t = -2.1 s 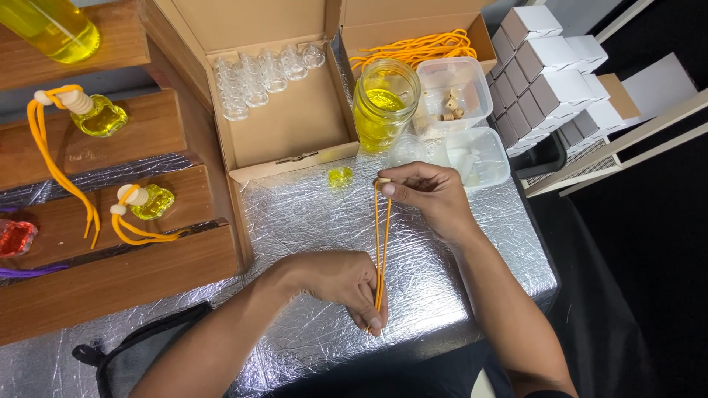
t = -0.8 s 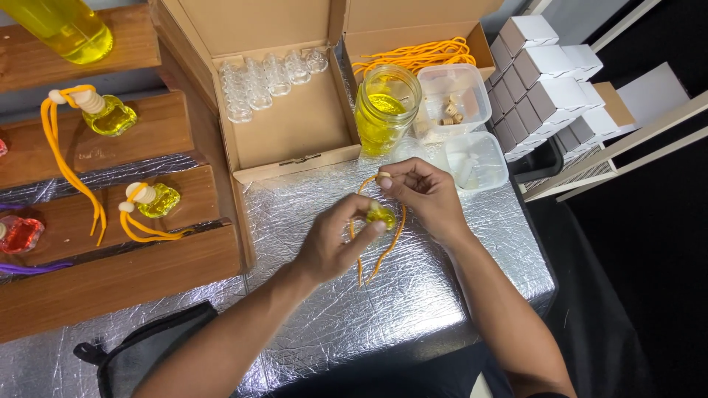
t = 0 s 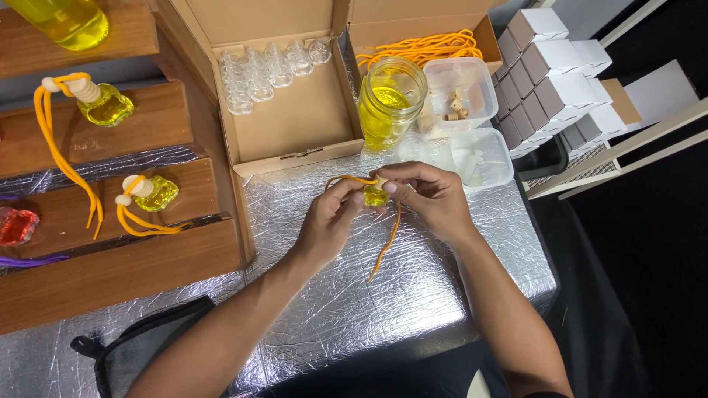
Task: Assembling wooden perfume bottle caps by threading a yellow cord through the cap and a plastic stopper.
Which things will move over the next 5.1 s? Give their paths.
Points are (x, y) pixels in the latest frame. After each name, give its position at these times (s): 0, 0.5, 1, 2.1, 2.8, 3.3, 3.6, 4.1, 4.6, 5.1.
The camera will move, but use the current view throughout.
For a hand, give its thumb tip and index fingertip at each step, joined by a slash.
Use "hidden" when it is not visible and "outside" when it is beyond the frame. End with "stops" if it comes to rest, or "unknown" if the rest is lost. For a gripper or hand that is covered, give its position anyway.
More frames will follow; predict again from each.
small glass bottle of yellow liquid: (375, 196) (375, 195) (369, 198) (368, 196) (375, 202) (365, 195) (367, 199) (363, 199) (359, 203) (375, 208)
left hand: (364, 194)/(377, 191) (375, 205)/(382, 192) (366, 189)/(372, 189) (380, 202)/(378, 191) (372, 194)/(392, 194) (382, 203)/(367, 189) (382, 210)/(375, 201) (385, 210)/(377, 197) (372, 205)/(357, 206) (373, 200)/(383, 201)
right hand: (383, 188)/(380, 172) (385, 189)/(384, 174) (378, 190)/(378, 174) (380, 193)/(381, 175) (380, 191)/(377, 171) (374, 193)/(371, 177) (376, 194)/(371, 179) (374, 194)/(370, 183) (370, 194)/(364, 184) (381, 199)/(373, 184)

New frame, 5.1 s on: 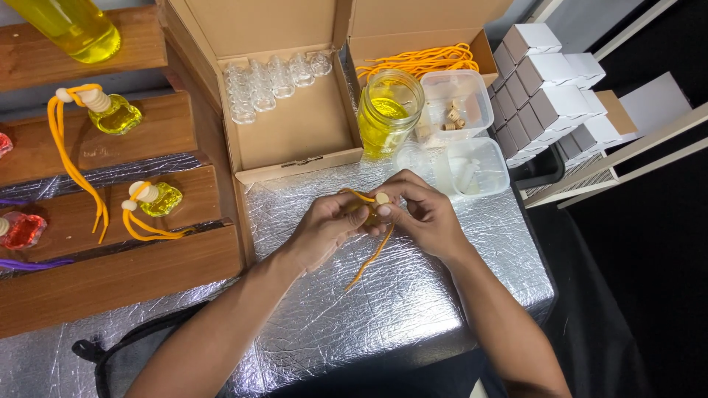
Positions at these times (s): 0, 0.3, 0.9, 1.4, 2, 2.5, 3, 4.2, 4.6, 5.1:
small glass bottle of yellow liquid: (373, 216) (373, 217) (371, 217) (360, 204) (357, 203) (346, 188) stops
wooden bottle cap: (382, 199) (383, 201) (379, 202) (373, 194) (368, 200) (347, 177) stops
yellow-orange cord: (384, 241) (381, 242) (377, 243) (370, 238) (367, 243) (348, 196) (357, 218) (354, 192) (355, 199) (366, 215)
left hand: (371, 209)/(381, 209) (371, 213)/(379, 204) (375, 214)/(376, 198) (342, 182)/(346, 194) (287, 232)/(300, 244) (309, 240)/(322, 235) (334, 229)/(345, 226) (355, 187)/(356, 171) (356, 187)/(362, 181) (366, 208)/(367, 203)
right hand: (378, 207)/(371, 193) (378, 209)/(370, 193) (375, 208)/(367, 196) (368, 198)/(361, 184) (361, 209)/(354, 192) (360, 255)/(357, 255) (363, 222)/(364, 218) (364, 194)/(366, 192) stops

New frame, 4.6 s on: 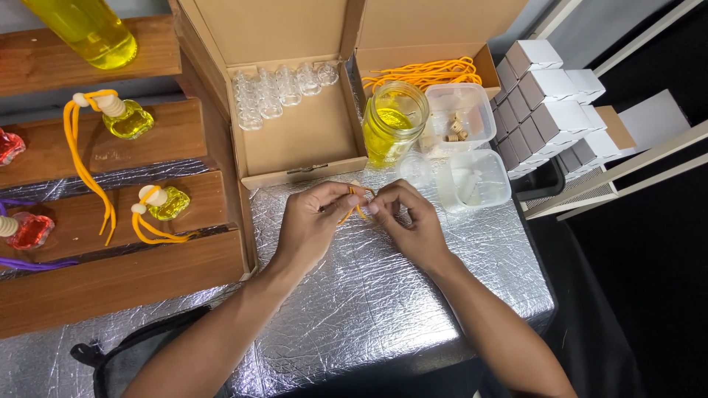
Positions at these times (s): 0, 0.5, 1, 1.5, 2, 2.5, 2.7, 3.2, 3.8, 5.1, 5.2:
yellow-orange cord: (358, 209) (368, 225) (370, 223) (366, 224) (361, 227) (370, 218) (371, 217) (372, 215) (379, 207) (372, 208) (372, 207)
left hand: (359, 198)/(366, 191) (369, 219)/(370, 214) (366, 214)/(371, 217) (363, 213)/(369, 213) (361, 216)/(365, 218) (363, 213)/(362, 209) (367, 215)/(366, 215) stops
right hand: (367, 206)/(370, 207) (371, 206)/(370, 204) (377, 202)/(365, 200) (376, 203)/(364, 202) (368, 213)/(368, 210) (379, 203)/(379, 204) (379, 205)/(379, 205) (379, 200)/(373, 193) (391, 200)/(382, 194) (433, 121)/(429, 114) (442, 112)/(438, 108)

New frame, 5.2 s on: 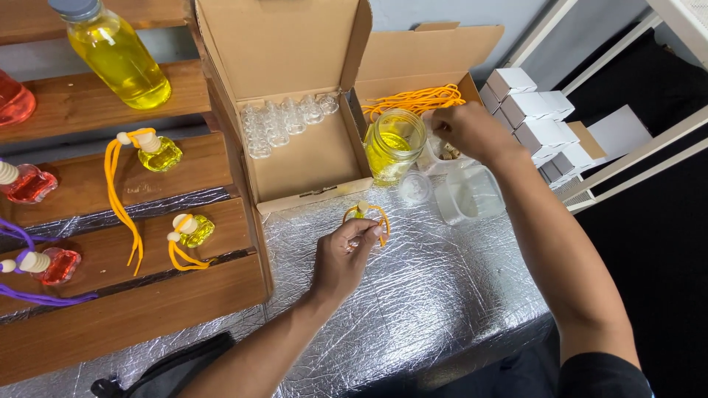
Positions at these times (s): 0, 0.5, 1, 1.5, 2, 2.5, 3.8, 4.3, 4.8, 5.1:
yellow-orange cord: (385, 222) (387, 223) (389, 224) (390, 224) (390, 224) (389, 224) (376, 240) stops
small wooden bead: hidden (411, 196) (398, 212) (401, 209) (402, 205) (400, 199) (378, 216) (378, 220) stops
right hand: (438, 133)/(434, 130) (415, 200)/(411, 185) (402, 213)/(393, 203) (405, 211)/(396, 197) (405, 208)/(398, 195) (407, 200)/(401, 198) (381, 217)/(381, 210) (378, 219)/(376, 211) (379, 226)/(375, 214) (378, 226)/(374, 215)

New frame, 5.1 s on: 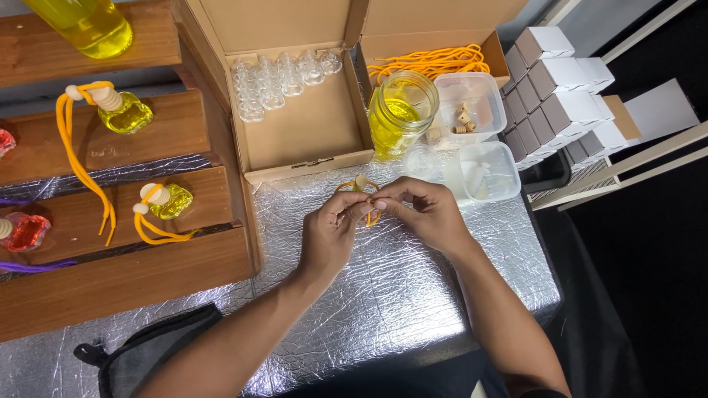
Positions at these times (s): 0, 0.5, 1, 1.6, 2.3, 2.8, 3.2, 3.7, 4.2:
yellow-orange cord: (372, 218) (377, 219) (384, 199) (412, 188) (375, 218) (365, 229) (365, 235) (384, 233) (360, 222)
small wooden bead: (372, 202) hidden hidden (373, 194) (366, 195) (361, 195) (362, 199) (364, 189) (364, 189)
left hand: (364, 204)/(370, 201) (371, 210)/(373, 205) (378, 211)/(382, 210) (370, 195)/(376, 192) (363, 191)/(366, 184) (350, 196)/(351, 182) (359, 199)/(352, 190) (350, 193)/(346, 187) (347, 192)/(351, 178)
right hand: (375, 205)/(371, 193) (374, 204)/(374, 202) (398, 184)/(397, 185) (459, 175)/(456, 176) (435, 241)/(428, 249) (374, 206)/(377, 198) (367, 211)/(367, 211) (382, 200)/(382, 200) (373, 193)/(374, 195)

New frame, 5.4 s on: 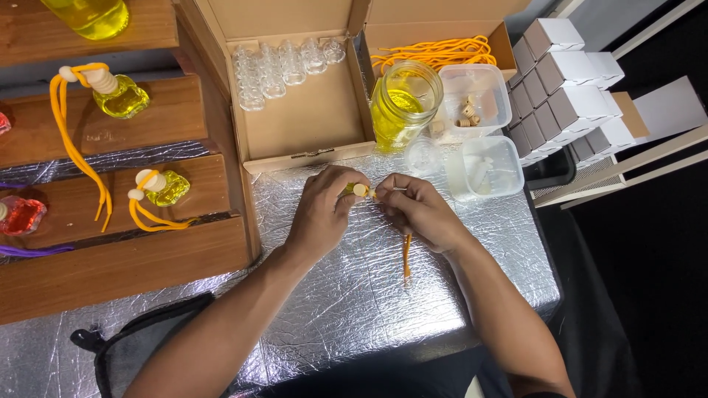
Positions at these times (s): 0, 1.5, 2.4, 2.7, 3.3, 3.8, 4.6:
small glass bottle of yellow liquid: (350, 190) (361, 181) (364, 187) stops
wooden bottle cap: (361, 190) (364, 173) (368, 176) stops
yellow-orange cord: (406, 245) (376, 223) (365, 232) (368, 226) (340, 169) (340, 182) (334, 182)
small wooden bead: (372, 195) (361, 188) (360, 182) stops
left hand: (357, 194)/(366, 184) (365, 188)/(359, 199) (352, 179)/(356, 193) (352, 177)/(350, 189) (327, 166)/(333, 175) (352, 176)/(362, 166) (357, 185)/(357, 187)
right hand: (381, 194)/(376, 198) (366, 187)/(361, 192) (369, 189)/(366, 195) (372, 191)/(381, 162) (369, 189)/(378, 179) (368, 191)/(377, 178) (367, 190)/(371, 178)

